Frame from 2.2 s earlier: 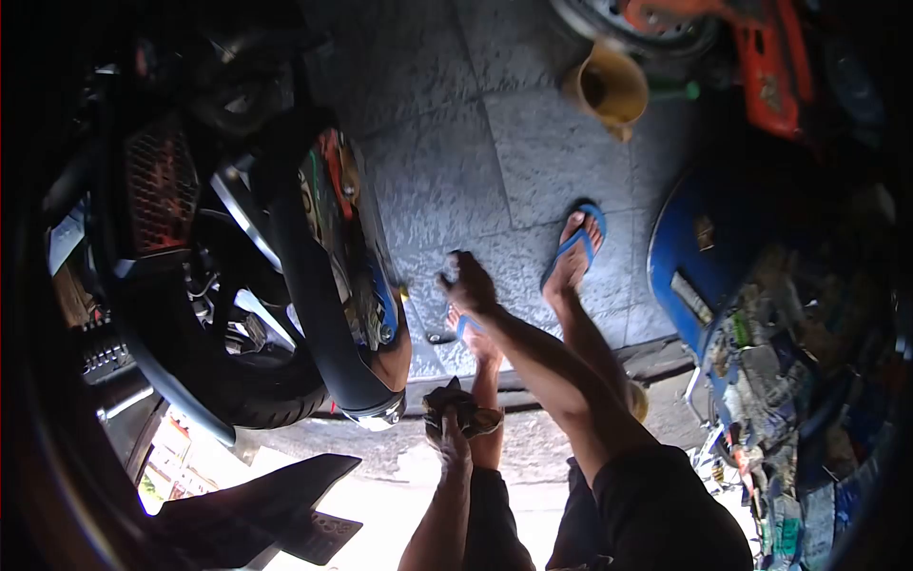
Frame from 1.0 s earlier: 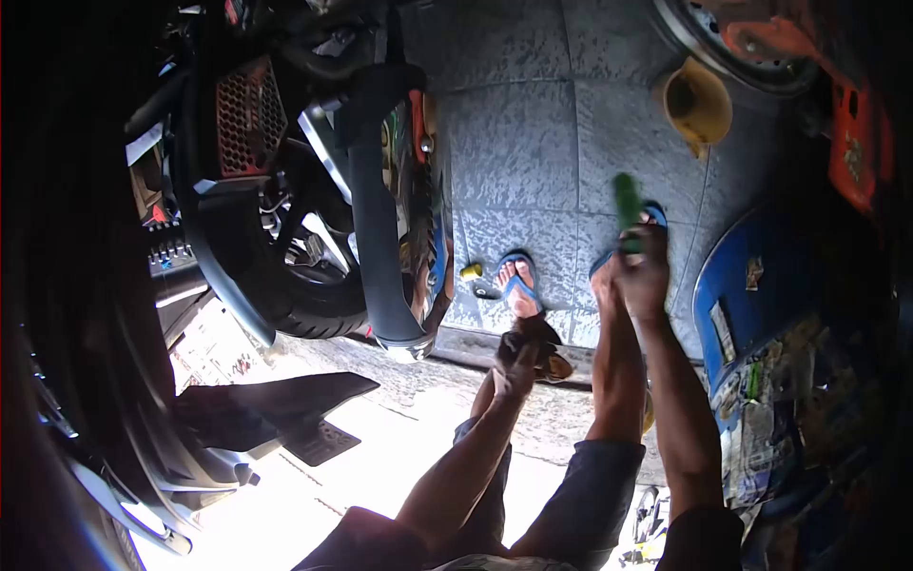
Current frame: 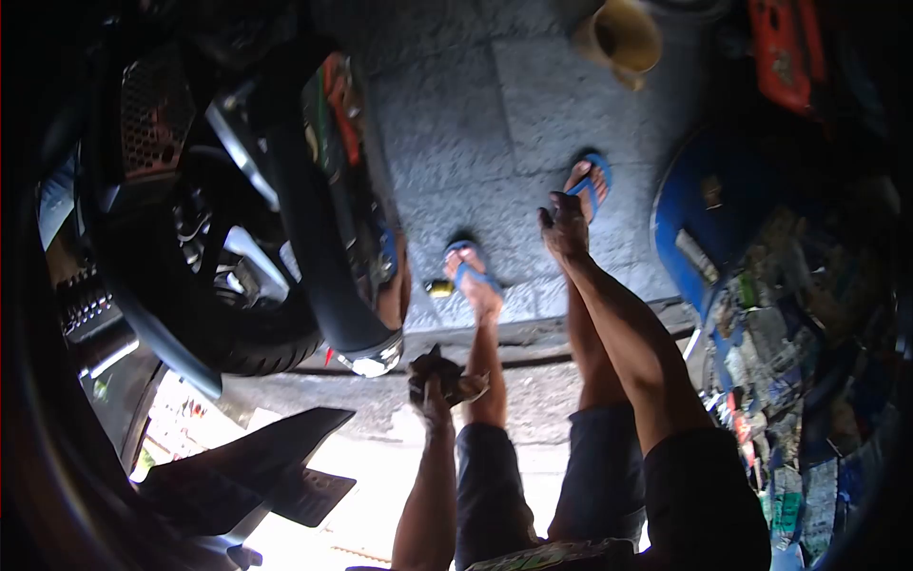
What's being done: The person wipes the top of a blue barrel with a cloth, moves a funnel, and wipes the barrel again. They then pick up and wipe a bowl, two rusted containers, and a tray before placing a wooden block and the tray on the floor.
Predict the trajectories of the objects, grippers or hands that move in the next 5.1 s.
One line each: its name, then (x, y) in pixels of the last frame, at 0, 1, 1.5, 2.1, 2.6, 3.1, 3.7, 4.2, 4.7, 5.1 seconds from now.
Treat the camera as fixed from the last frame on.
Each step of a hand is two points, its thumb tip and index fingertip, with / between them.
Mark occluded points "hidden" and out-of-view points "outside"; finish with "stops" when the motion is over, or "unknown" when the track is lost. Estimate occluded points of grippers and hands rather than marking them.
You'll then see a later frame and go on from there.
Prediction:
dirty brown cloth: (442, 377) (512, 359) (425, 416) (485, 427) (564, 386) (574, 394) (527, 401) (565, 348) (571, 316) (558, 311)
yellow plastic measuring jug: (621, 39) (525, 171) (408, 300) stops
stained cream round container: (627, 364) (627, 364) (627, 364) (627, 364) (626, 389) (625, 432) (625, 415) (664, 363) (653, 336) (685, 385)
large rusty brown scalloped pot: hidden hidden (596, 330) (596, 330) (596, 330) (600, 349) (546, 340) (590, 298) (606, 260) (605, 257)
left hand: (433, 371)/(435, 365) (502, 348)/(508, 340) (422, 412)/(424, 403) (487, 422)/(488, 408) (585, 381)/(557, 373) (583, 379)/(579, 374) (538, 387)/(530, 383) (584, 336)/(574, 331) (596, 307)/(580, 291) (580, 304)/(567, 287)
right hand: (541, 205)/(552, 188) (560, 198)/(560, 193) (437, 303)/(440, 300) (603, 346)/(607, 346) (631, 407)/(629, 395) (624, 447)/(627, 437) (627, 431)/(629, 423) (669, 388)/(669, 377) (637, 356)/(641, 353) (665, 387)/(671, 380)

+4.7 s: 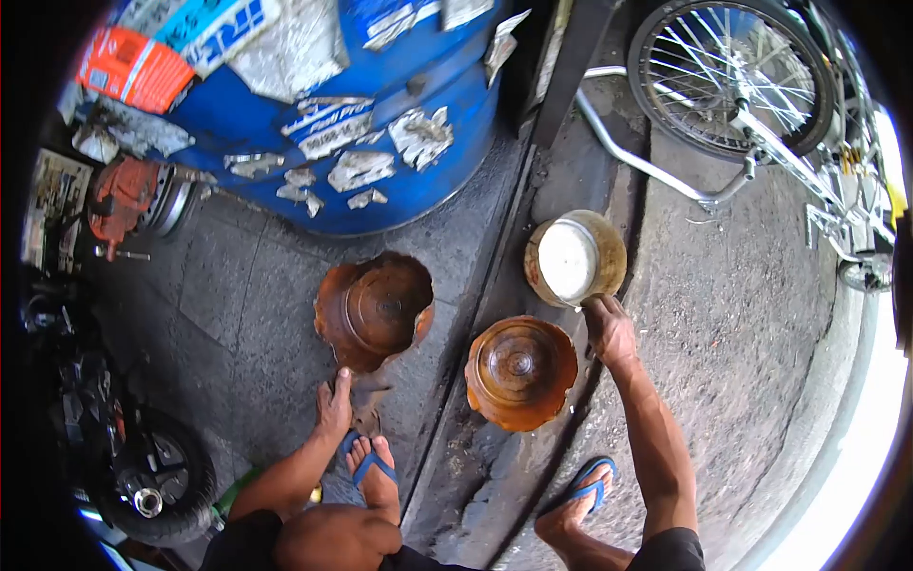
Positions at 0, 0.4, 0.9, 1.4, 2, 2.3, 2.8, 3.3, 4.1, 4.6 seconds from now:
dirty brown cloth: (365, 404) (345, 415) (357, 402) (363, 397) (348, 400) (347, 401) (356, 403) (273, 457) (376, 430) (313, 377)
stained cream round container: (575, 258) (694, 195) (590, 212) (588, 228) stops
large rusty brown scalloped pot: (374, 310) (376, 309) (386, 307) (392, 306) (369, 308) (363, 302) (382, 304) (248, 351) (482, 324) (680, 325)
small orange scalloped pot: (521, 373) (521, 373) (521, 373) (521, 373) (521, 373) (522, 359) (578, 361) (390, 312) (308, 360) hidden
left hand: (343, 365)/(344, 371) (328, 384)/(330, 384) (335, 365)/(346, 371) (350, 359)/(356, 369) (332, 363)/(341, 367) (329, 358)/(338, 360) (338, 360)/(348, 369) (240, 421)/(245, 408) (395, 382)/(397, 388) (290, 313)/(320, 324)
right hand: (592, 306)/(591, 295) (672, 256)/(659, 233) (608, 243)/(609, 239) (475, 321)/(464, 289) (546, 355)/(550, 340) (533, 414)/(535, 406) (611, 363)/(597, 348) (395, 385)/(392, 374) (495, 403)/(512, 402) (685, 425)/(665, 353)

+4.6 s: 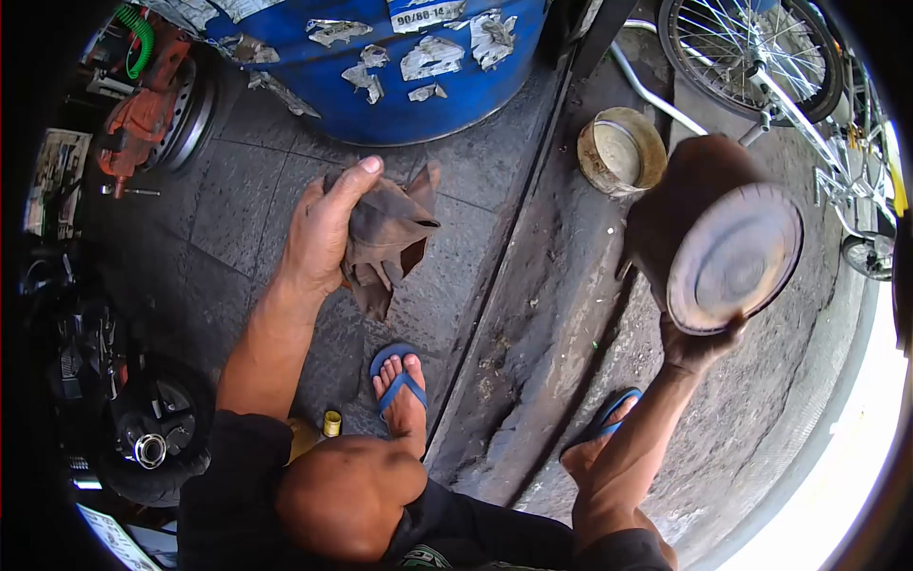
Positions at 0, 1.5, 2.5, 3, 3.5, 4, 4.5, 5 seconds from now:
dirty brown cloth: (385, 236) (277, 337) (353, 320) (354, 354) (373, 361) outside hidden hidden
large rusty brown scalloped pot: (713, 236) (445, 213) (490, 187) (413, 253) (445, 257) (699, 320) hidden hidden
small orange scalloped pot: hidden (278, 230) (373, 225) hidden hidden hidden hidden hidden
left hand: (375, 156)/(398, 179) (257, 282)/(270, 282) (338, 262)/(340, 275) (365, 269)/(365, 258) (391, 285)/(393, 277) (249, 537)/(277, 499) unknown
right hand: (734, 310)/(705, 253) (470, 264)/(464, 232) (508, 271)/(553, 220) (571, 208)/(600, 171) (622, 181)/(623, 177) unknown

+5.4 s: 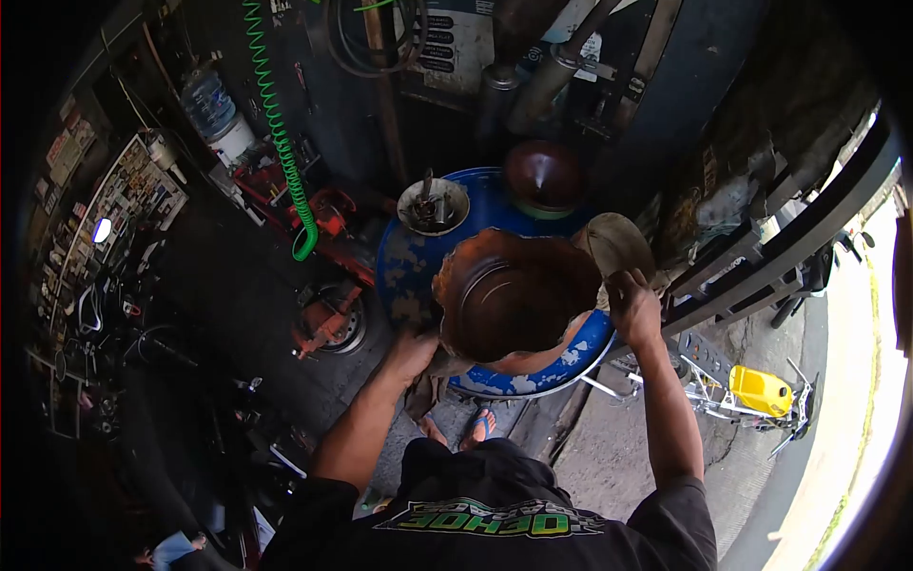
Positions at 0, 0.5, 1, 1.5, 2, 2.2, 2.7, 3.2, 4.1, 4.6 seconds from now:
dirty brown cloth: (427, 388) (435, 366) (448, 352) (486, 327) (549, 324) (576, 321) (576, 323) (567, 303) (438, 339) (553, 350)
stained cream round container: (616, 248) (611, 242) (629, 273) (629, 273) hidden hidden hidden hidden (606, 263) (642, 248)
large rusty brown scalloped pot: (515, 295) (518, 286) (538, 275) (614, 226) (608, 127) (559, 143) (545, 169) stops
small orange scalloped pot: (531, 358) (531, 344) (543, 332) (527, 249) (604, 254) (611, 257) (607, 253) (613, 248) (478, 260) (583, 278)
left hand: (448, 326)/(452, 316) (453, 305)/(458, 316) (466, 287)/(471, 299) (502, 264)/(497, 286) (561, 263)/(553, 280) (585, 258)/(577, 264) (591, 264)/(573, 251) (595, 242)/(577, 273) (441, 280)/(435, 301) (574, 284)/(560, 303)
right hand: (616, 283)/(618, 280) (620, 282)/(617, 276) (622, 279)/(618, 275) (680, 217)/(655, 229) (622, 139)/(645, 87) (585, 166)/(572, 101) (568, 171)/(575, 115) (644, 314)/(643, 314) (636, 303)/(628, 322) (687, 287)/(677, 310)

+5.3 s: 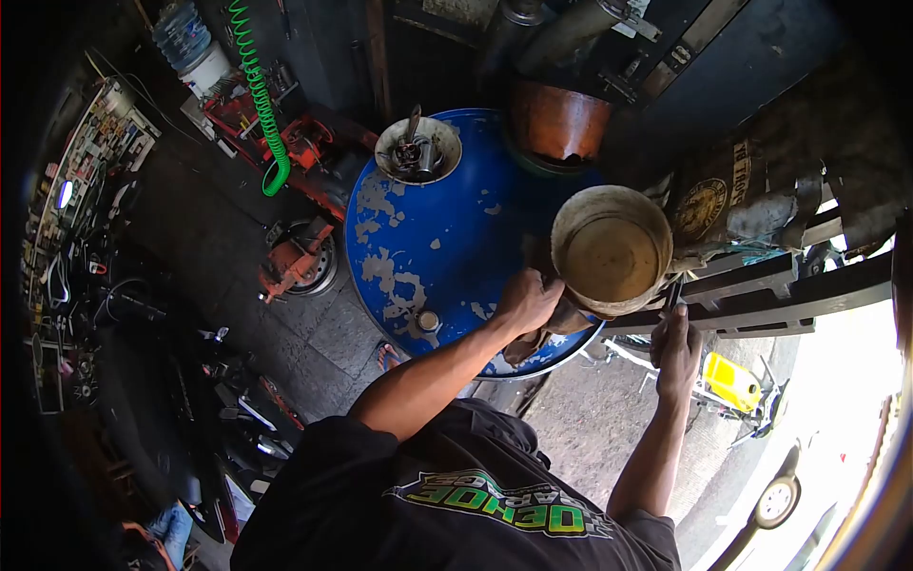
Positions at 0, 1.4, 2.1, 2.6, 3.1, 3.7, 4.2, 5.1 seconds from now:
dirty brown cloth: (535, 337) (545, 293) (563, 210) (576, 335) (612, 419) (665, 384) hidden hidden
stained cream round container: (611, 250) (483, 195) (489, 198) (560, 237) (608, 247) stops
small orange scalloped pot: (573, 315) (499, 268) (498, 273) (527, 265) (550, 258) (584, 295) stops
left hand: (560, 274)/(541, 292) (470, 249)/(481, 276) (455, 245)/(464, 280) (526, 281)/(517, 313) (578, 299)/(563, 314) (423, 377)/(436, 387) (502, 453)/(499, 456) (543, 567)/(545, 564)
right hand: (672, 303)/(653, 337) (565, 308)/(584, 295) (569, 220)/(582, 210) (584, 317)/(588, 321) (633, 412)/(635, 422) (686, 390)/(679, 392) (724, 213)/(714, 220) (648, 392)/(647, 390)

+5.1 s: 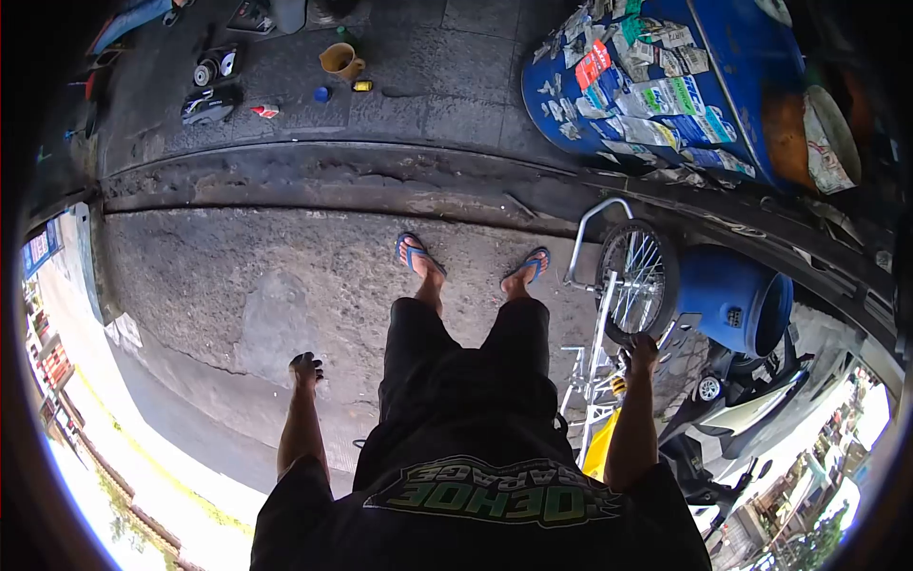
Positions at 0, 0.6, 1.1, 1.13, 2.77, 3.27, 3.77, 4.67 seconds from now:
long dark stick-like brush: (521, 206) (521, 206) (527, 201) (528, 200) (554, 214) (546, 204) (528, 145) hidden
left hand: (310, 348)/(313, 349) (403, 328)/(399, 334) (408, 322)/(402, 328) (403, 365)/(400, 371) (443, 227)/(437, 228) (367, 333)/(358, 338) (361, 392)/(359, 392) (308, 312)/(314, 314)
right hand: (640, 329)/(637, 327) (521, 210)/(528, 204) (523, 196)/(528, 190) (526, 195)/(531, 191) (531, 214)/(532, 216) (533, 209)/(530, 211) (530, 160)/(529, 163) (494, 207)/(501, 205)

